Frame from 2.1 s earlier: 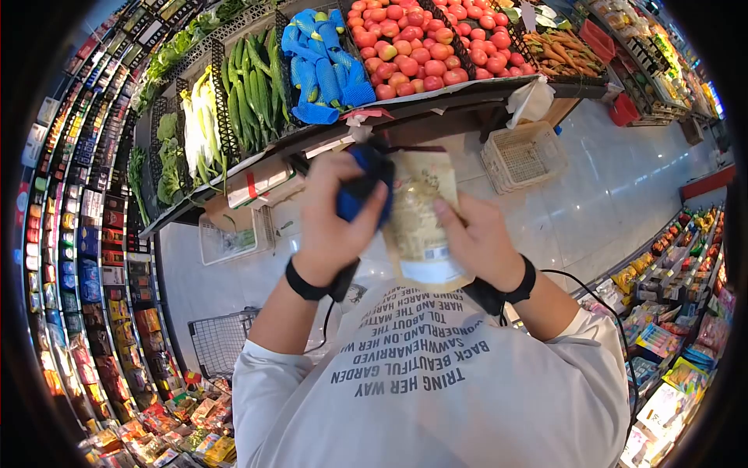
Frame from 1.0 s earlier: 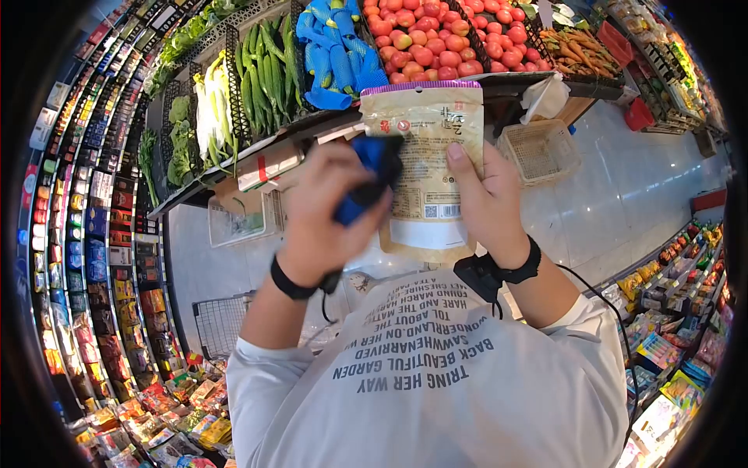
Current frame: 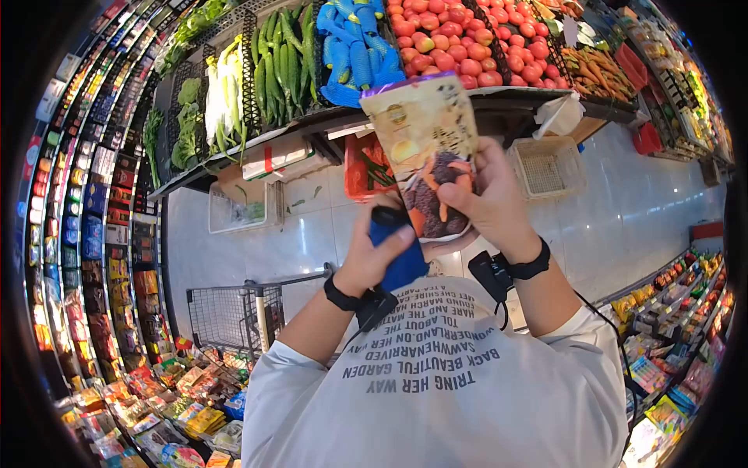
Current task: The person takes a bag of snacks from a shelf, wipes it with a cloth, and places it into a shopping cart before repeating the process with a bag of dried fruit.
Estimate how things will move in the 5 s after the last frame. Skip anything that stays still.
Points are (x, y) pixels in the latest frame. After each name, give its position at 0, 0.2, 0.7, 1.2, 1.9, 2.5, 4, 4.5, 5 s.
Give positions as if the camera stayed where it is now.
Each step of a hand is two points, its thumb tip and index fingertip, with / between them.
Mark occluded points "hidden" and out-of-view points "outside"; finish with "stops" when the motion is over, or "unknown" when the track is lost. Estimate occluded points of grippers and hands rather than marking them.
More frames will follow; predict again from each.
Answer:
blue and black cloth: (397, 246) (345, 194) (377, 226) (173, 314) (172, 396) outside outside stops
beige dried fruit pouch with purple top: (427, 161) (415, 186) (414, 119) (171, 270) (148, 381) hidden hidden hidden hidden
left hand: (413, 234)/(400, 204) (359, 180)/(355, 162) (390, 224)/(375, 200) (164, 308)/(158, 308) (186, 394)/(171, 400) outside outside outside outside
right hand: (440, 193)/(456, 146) (425, 221)/(436, 180) (414, 138)/(430, 116) (177, 280)/(171, 250) (160, 383)/(152, 379) unknown

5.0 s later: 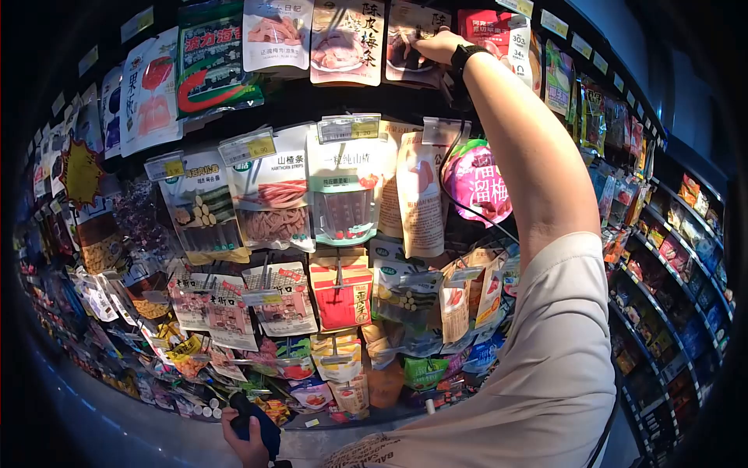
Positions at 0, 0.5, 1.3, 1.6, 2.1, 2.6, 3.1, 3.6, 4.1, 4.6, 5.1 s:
blue and black cloth: (254, 426) (333, 400) (405, 450) (397, 459) (453, 426) outside outside hidden hidden hidden hidden
beige dried fruit pouch with purple top: hidden hidden (481, 448) (498, 439) (542, 411) outside outside hidden hidden hidden hidden
left hand: (251, 419)/(234, 409) (337, 396)/(328, 388) (409, 446)/(398, 437) (399, 455)/(389, 448) (459, 426)/(457, 413) outside outside unknown
right hand: (414, 48)/(426, 55) (525, 360)/(531, 361) (486, 457)/(487, 456) (479, 458)/(480, 455) (552, 423)/(554, 426) outside outside unknown

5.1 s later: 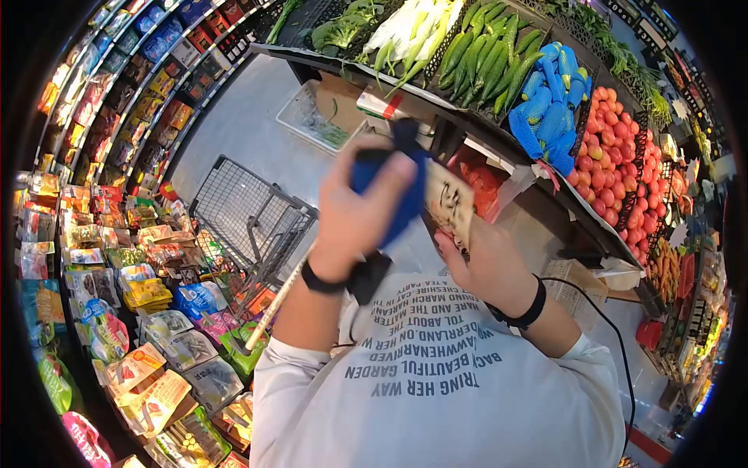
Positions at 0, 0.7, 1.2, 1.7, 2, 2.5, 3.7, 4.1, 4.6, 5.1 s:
blue and black cloth: (393, 181) (391, 233) (444, 177) (490, 252) (453, 189) (493, 329) (495, 243) (477, 252) (437, 225) (421, 189)
beige dried fruit pouch with purple top: (446, 205) (419, 197) (483, 219) (484, 207) (484, 233) (477, 233) (536, 214) (530, 216) (482, 220) (458, 231)
left hand: (408, 164)/(388, 155) (398, 233)/(385, 209) (459, 185)/(444, 167) (466, 279)/(486, 258) (457, 208)/(453, 188) (456, 328)/(482, 327) (499, 240)/(493, 220) (479, 259)/(477, 245) (454, 203)/(448, 202) (439, 168)/(435, 159)
right hand: (447, 245)/(446, 217) (402, 250)/(404, 210) (479, 241)/(469, 226) (493, 243)/(477, 231) (496, 237)/(471, 225) (524, 234)/(479, 223) (577, 213)/(537, 193) (576, 211)/(542, 189) (507, 217)/(468, 197) (464, 226)/(452, 213)

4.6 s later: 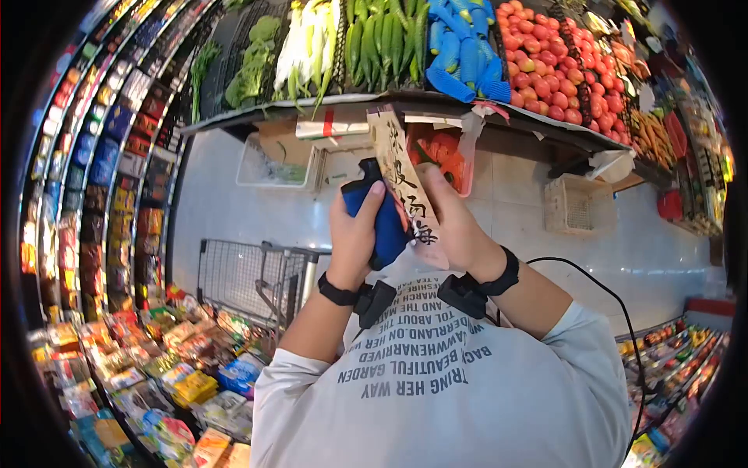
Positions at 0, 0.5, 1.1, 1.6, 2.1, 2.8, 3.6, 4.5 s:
blue and black cloth: (376, 213) (332, 191) (381, 251) (360, 215) (309, 163) (358, 177) (339, 151) (403, 167)
beige dried fruit pouch with purple top: (407, 187) (396, 209) (422, 159) (425, 182) (398, 198) (418, 178) (413, 173) (412, 149)
left hand: (380, 186)/(377, 187) (333, 166)/(335, 158) (388, 236)/(371, 221) (368, 199)/(344, 187) (331, 156)/(303, 154) (369, 157)/(350, 146) (356, 130)/(336, 130) (402, 190)/(392, 172)
right hand: (426, 172)/(385, 174) (394, 201)/(387, 195) (415, 154)/(410, 150) (425, 171)/(418, 164) (404, 238)/(402, 195) (426, 217)/(425, 174) (420, 212)/(419, 170) (447, 147)/(426, 142)

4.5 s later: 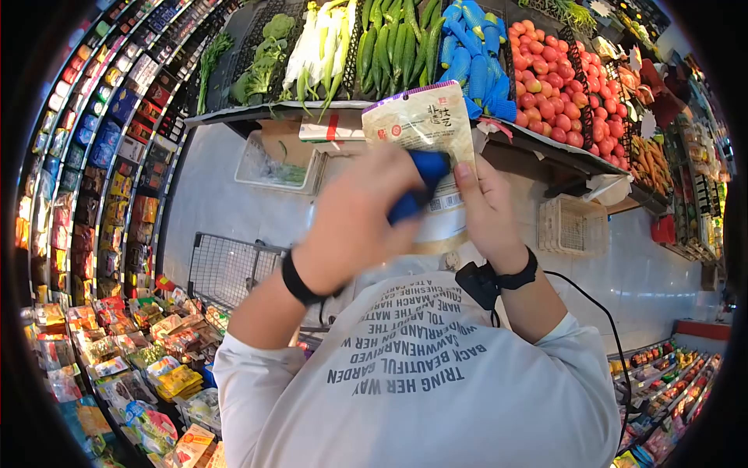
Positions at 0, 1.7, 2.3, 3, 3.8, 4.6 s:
blue and black cloth: (418, 181) (458, 206) (388, 236) (326, 263) (333, 274) (340, 464)
beige dried fruit pouch with purple top: (425, 164) (421, 150) (349, 172) (341, 179) (322, 196) (285, 458)
left hand: (415, 204)/(408, 186) (452, 227)/(450, 207) (356, 175)/(378, 178) (320, 229)/(313, 228) (322, 232)/(303, 205) outside/(272, 457)
right hand: (460, 165)/(439, 158) (457, 178)/(444, 162) (417, 212)/(409, 178) (365, 221)/(371, 179) (351, 239)/(341, 189) outside/(273, 444)

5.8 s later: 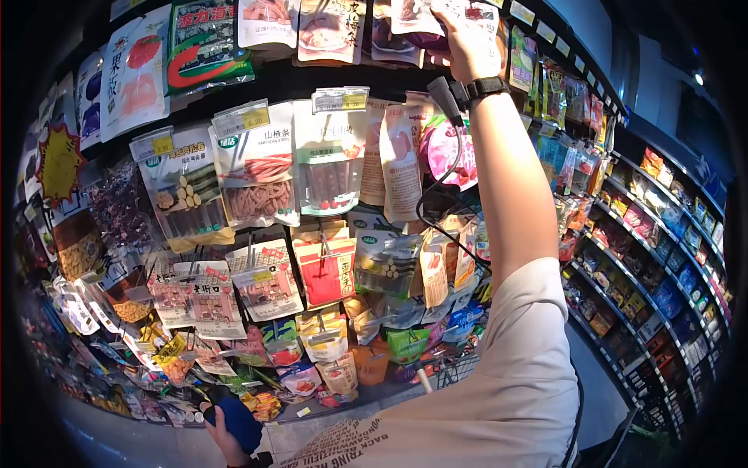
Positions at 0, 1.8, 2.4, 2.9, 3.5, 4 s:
blue and black cloth: (234, 421) (231, 407) (238, 404) (243, 407) (345, 375) (422, 393)
beige dried fruit pouch with purple top: (421, 14) (430, 10) (418, 11) (393, 26) hidden hidden
left hand: (213, 406)/(217, 400) (212, 394)/(213, 388) (220, 393)/(219, 387) (224, 393)/(223, 389) (346, 353)/(351, 359) (433, 378)/(425, 378)
right hand: (431, 40)/(439, 5) (446, 30)/(438, 1) (426, 35)/(431, 4) (404, 35)/(421, 26) (536, 346)/(543, 351) (523, 431)/(525, 433)

